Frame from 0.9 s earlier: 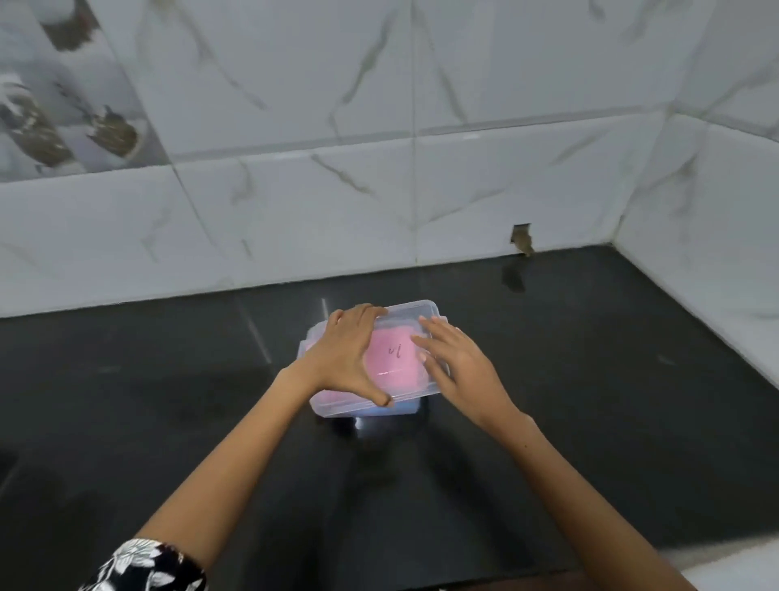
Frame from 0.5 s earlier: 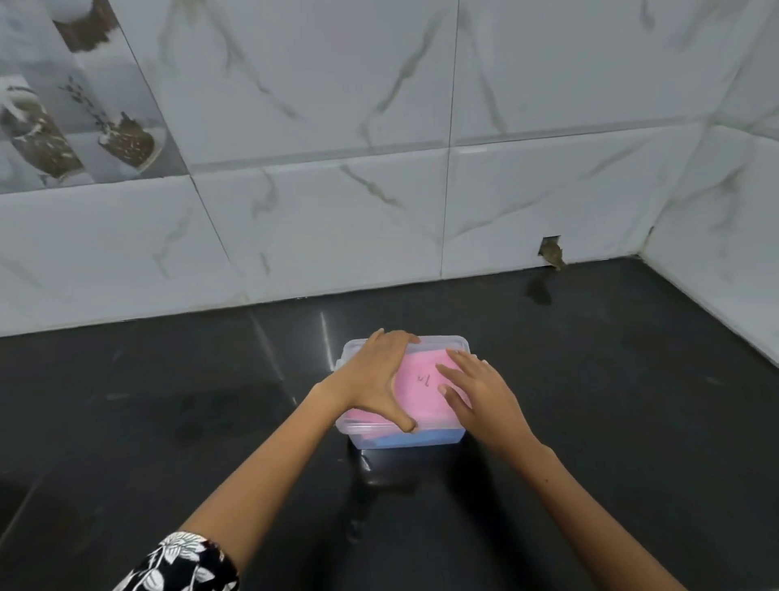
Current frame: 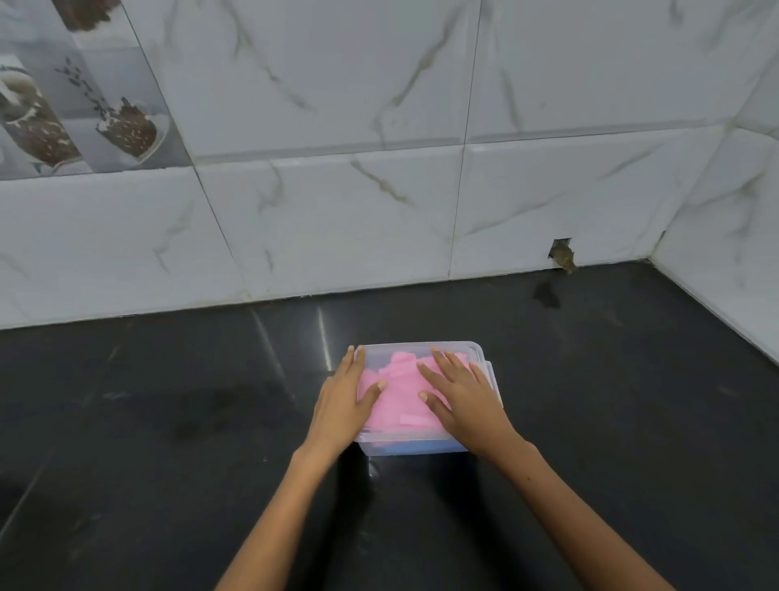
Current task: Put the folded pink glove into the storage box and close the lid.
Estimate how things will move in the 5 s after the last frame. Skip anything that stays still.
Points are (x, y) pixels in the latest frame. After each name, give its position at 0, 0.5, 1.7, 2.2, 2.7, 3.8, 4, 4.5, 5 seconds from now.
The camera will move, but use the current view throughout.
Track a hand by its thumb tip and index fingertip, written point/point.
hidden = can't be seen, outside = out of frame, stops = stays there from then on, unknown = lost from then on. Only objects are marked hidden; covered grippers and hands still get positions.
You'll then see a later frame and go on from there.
left hand: (384, 378)/(363, 342) (350, 366)/(352, 335) (455, 384)/(450, 347) (455, 382)/(450, 344) (450, 377)/(442, 342) (354, 373)/(357, 384) (355, 377)/(347, 379) (346, 380)/(350, 380) (402, 407)/(390, 370)
right hand: (423, 388)/(419, 358) (411, 387)/(403, 352) (499, 379)/(486, 392) (480, 386)/(487, 381) (484, 386)/(485, 372) (396, 374)/(407, 337) (396, 375)/(407, 338) (396, 375)/(407, 337) (437, 385)/(427, 379)

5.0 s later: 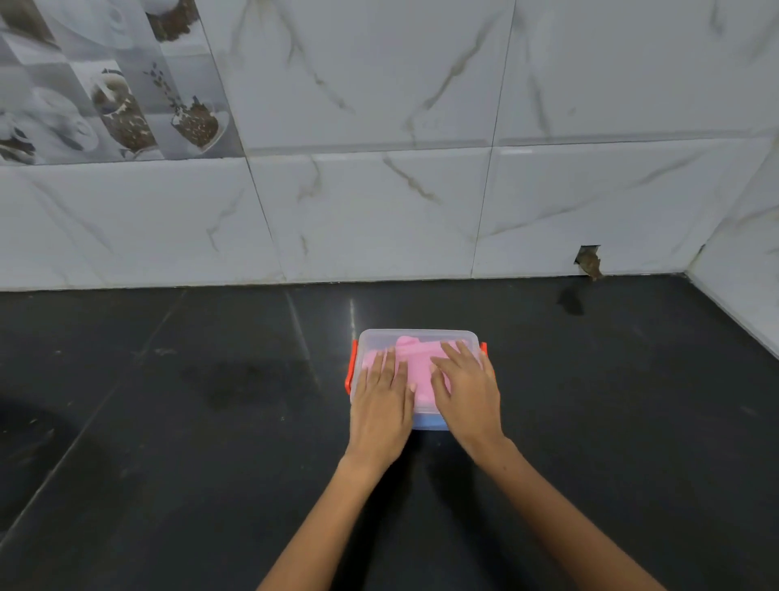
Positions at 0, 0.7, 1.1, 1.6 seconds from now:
clear plastic lid: (417, 370) (302, 367) (294, 364) (293, 364)
plastic storage box with red latches: (417, 389) (306, 384) (297, 380) (296, 380)
left hand: (406, 383)/(399, 349) (289, 386)/(282, 354) (280, 381)/(276, 352) (280, 380)/(275, 350)
right hand: (441, 367)/(433, 361) (320, 389)/(324, 366) (315, 389)/(318, 365) (311, 385)/(316, 360)

